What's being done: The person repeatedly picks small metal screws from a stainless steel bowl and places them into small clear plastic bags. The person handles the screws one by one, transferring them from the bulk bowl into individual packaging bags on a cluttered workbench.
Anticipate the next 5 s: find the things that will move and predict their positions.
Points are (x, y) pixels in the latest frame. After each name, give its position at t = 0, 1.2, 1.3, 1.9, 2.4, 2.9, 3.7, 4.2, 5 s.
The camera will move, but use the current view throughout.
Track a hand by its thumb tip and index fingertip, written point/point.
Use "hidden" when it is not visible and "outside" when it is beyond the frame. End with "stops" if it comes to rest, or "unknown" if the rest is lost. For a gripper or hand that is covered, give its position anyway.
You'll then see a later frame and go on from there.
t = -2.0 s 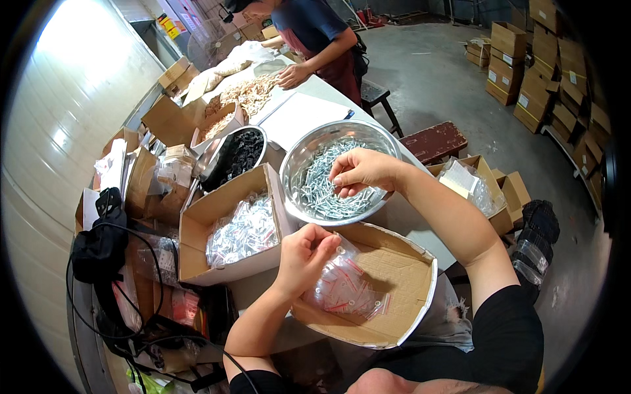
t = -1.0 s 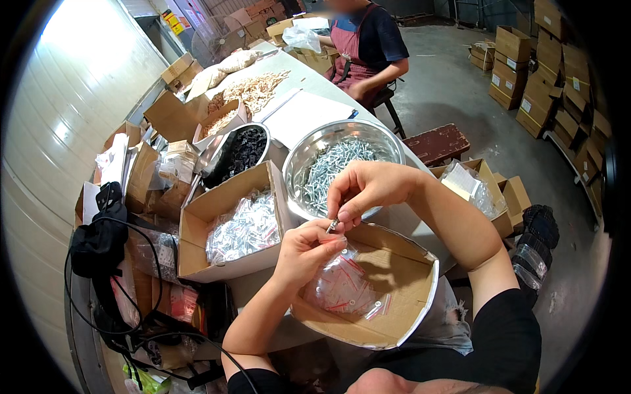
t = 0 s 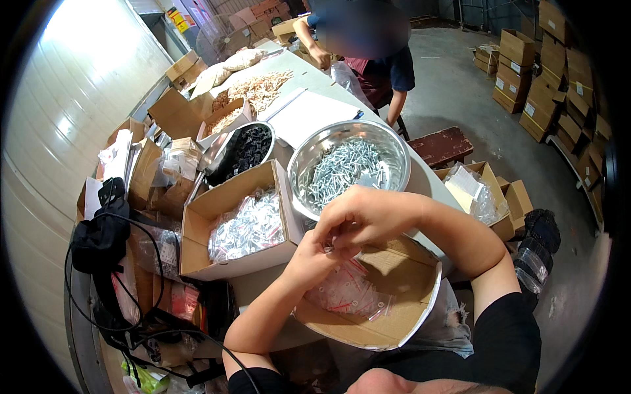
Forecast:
small clear zip bag: (333, 246) (339, 233) (336, 231) (259, 203) hidden hidden hidden hidden hidden
small clear zip bag: hidden hidden hidden hidden (354, 267) (350, 263) (349, 258) (348, 259) (344, 251)
pinch of silver screws: (330, 244) (340, 235) (337, 233) (259, 206) hidden hidden hidden hidden hidden
pinch of silver screws: hidden hidden hidden hidden (353, 209) (347, 190) (343, 188) (343, 183) (356, 246)
left hand: (355, 245)/(355, 229) (323, 219)/(324, 220) (324, 221)/(327, 222) (240, 206)/(236, 209) (346, 269)/(351, 259) (351, 249)/(346, 249) (349, 243)/(356, 234) (346, 243)/(345, 243) (356, 252)/(355, 244)
right hand: (342, 248)/(326, 245) (334, 222)/(333, 213) (336, 224)/(335, 214) (336, 198)/(342, 192) (357, 226)/(348, 217) (341, 183)/(336, 186) (347, 192)/(340, 188) (350, 185)/(339, 179) (354, 241)/(340, 236)

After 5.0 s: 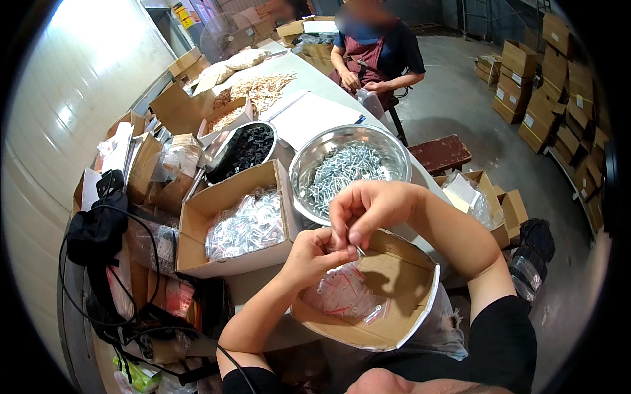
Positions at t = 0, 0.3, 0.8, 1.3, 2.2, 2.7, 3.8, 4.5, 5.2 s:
small clear zip bag: (343, 252) (342, 258) (340, 259) (335, 250) (339, 258) (343, 255) (253, 197) hidden hidden
pinch of silver screws: (356, 247) (353, 249) (346, 254) (333, 243) hidden hidden (253, 201) hidden hidden
pinch of silver screws: hidden hidden hidden hidden hidden hidden hidden (341, 201) (351, 184)
left hand: (355, 254)/(354, 246) (357, 261)/(354, 251) (352, 253)/(356, 248) (356, 261)/(356, 249) (349, 241)/(345, 231) (319, 243)/(338, 220) (244, 201)/(236, 200) (353, 264)/(355, 258) (350, 249)/(345, 252)
right hand: (354, 242)/(341, 236) (349, 242)/(337, 238) (343, 250)/(330, 246) (337, 239)/(327, 232) (322, 238)/(311, 235) (336, 247)/(331, 243) (331, 201)/(335, 197) (343, 208)/(332, 200) (347, 175)/(340, 176)

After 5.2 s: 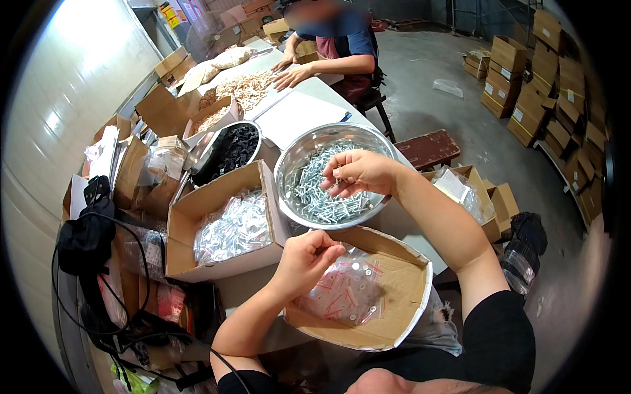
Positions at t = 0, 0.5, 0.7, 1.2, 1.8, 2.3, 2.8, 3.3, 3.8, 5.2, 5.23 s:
small clear zip bag: (346, 258) (346, 257) (343, 256) (334, 252) (333, 252) (329, 249) (319, 249) (319, 240) (328, 235) hidden hidden
pinch of silver screws: (337, 183) (334, 194) (342, 205) (337, 196) (326, 229) (323, 246) (318, 248) (324, 244) (330, 239) hidden hidden
left hand: (338, 249)/(333, 252) (343, 250)/(340, 249) (339, 249)/(334, 249) (334, 246)/(337, 240) (343, 249)/(337, 247) (353, 256)/(349, 244) (352, 255)/(355, 231) (329, 241)/(338, 214) (320, 230)/(318, 232) (342, 247)/(347, 242) (342, 246)/(344, 242)
right hand: (334, 174)/(326, 175) (345, 195)/(338, 190) (345, 207)/(338, 202) (341, 203)/(332, 195) (326, 222)/(320, 220) (330, 239)/(321, 234) (327, 248)/(310, 240) (328, 246)/(323, 238) (332, 232)/(334, 225) (339, 207)/(337, 206) (339, 205)/(336, 204)

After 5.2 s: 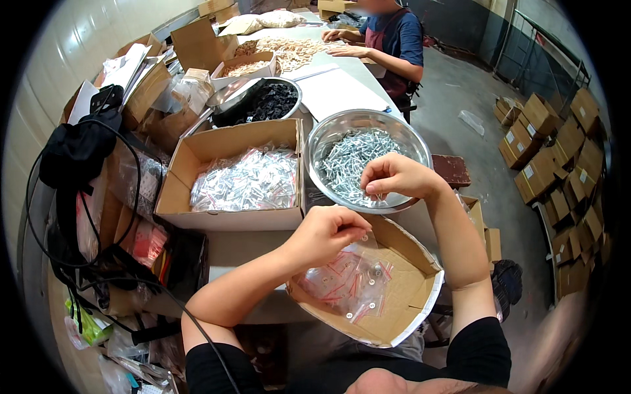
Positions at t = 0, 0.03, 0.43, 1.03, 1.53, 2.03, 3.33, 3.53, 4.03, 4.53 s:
small clear zip bag: (363, 241) (365, 239) (362, 234) (361, 231) (360, 226) (350, 233) (347, 233) (347, 220) (357, 229) (349, 227)
pinch of silver screws: (374, 198) (372, 196) (370, 184) (371, 192) (361, 213) (348, 230) hidden hidden (356, 230) (347, 226)
left hand: (363, 232)/(367, 229) (363, 231)/(366, 228) (359, 217)/(357, 218) (367, 223)/(365, 224) (370, 241)/(372, 226) (371, 246)/(372, 234) (371, 229)/(359, 225) (371, 222)/(355, 216) (373, 245)/(369, 232) (375, 244)/(378, 212)
right hand: (368, 193)/(365, 190) (368, 190)/(364, 188) (370, 177)/(364, 175) (375, 180)/(369, 175) (368, 200)/(359, 196) (363, 227)/(358, 223) (380, 239)/(384, 230) (379, 261)/(372, 250) (371, 226)/(366, 219) (359, 228)/(358, 219)

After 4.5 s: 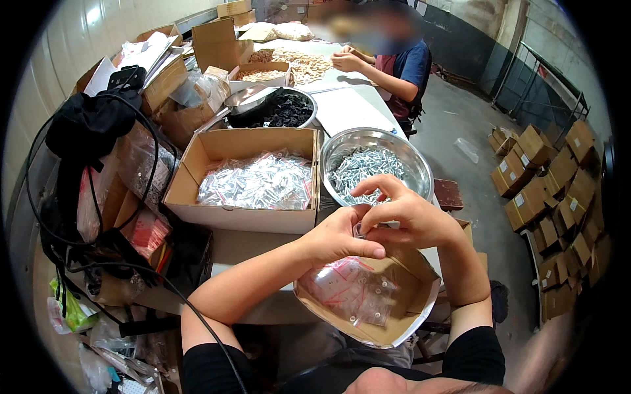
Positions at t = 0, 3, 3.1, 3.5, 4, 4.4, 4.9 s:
pinch of silver screws: hidden hidden hidden hidden hidden (376, 216) (385, 193)
right hand: (371, 233)/(371, 225) (414, 190)/(417, 191) (413, 191)/(416, 191) (396, 198)/(397, 191) (386, 219)/(379, 211) (374, 233)/(370, 217) (385, 189)/(380, 186)

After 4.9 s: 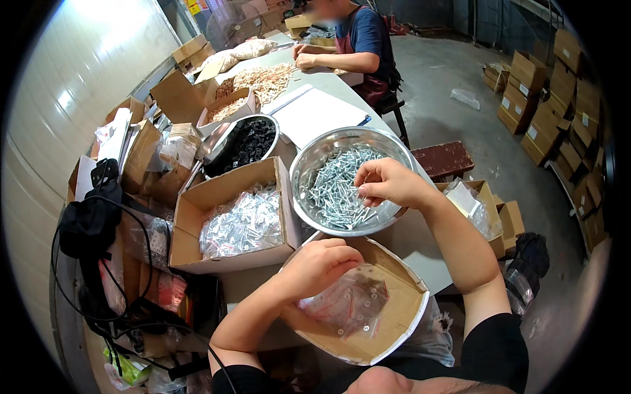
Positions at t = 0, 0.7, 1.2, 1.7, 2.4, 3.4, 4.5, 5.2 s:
small clear zip bag: (359, 275) (355, 269) (352, 259) (343, 257) (343, 248) (339, 254) (345, 233) (346, 240)
pinch of silver screws: (363, 196) (370, 192) (366, 189) (367, 183) (346, 238) (336, 251) (344, 237) (346, 243)
left hand: (353, 266)/(356, 261) (353, 253)/(342, 251) (351, 250)/(346, 249) (343, 243)/(345, 238) (354, 258)/(347, 250) (356, 261)/(356, 243) (358, 262)/(359, 249) (338, 235)/(334, 234)
right hand: (360, 192)/(356, 190) (364, 182)/(363, 183) (366, 182)/(363, 181) (364, 183)/(363, 178) (359, 235)/(351, 227) (351, 249)/(342, 243) (352, 234)/(351, 228) (349, 236)/(349, 225)

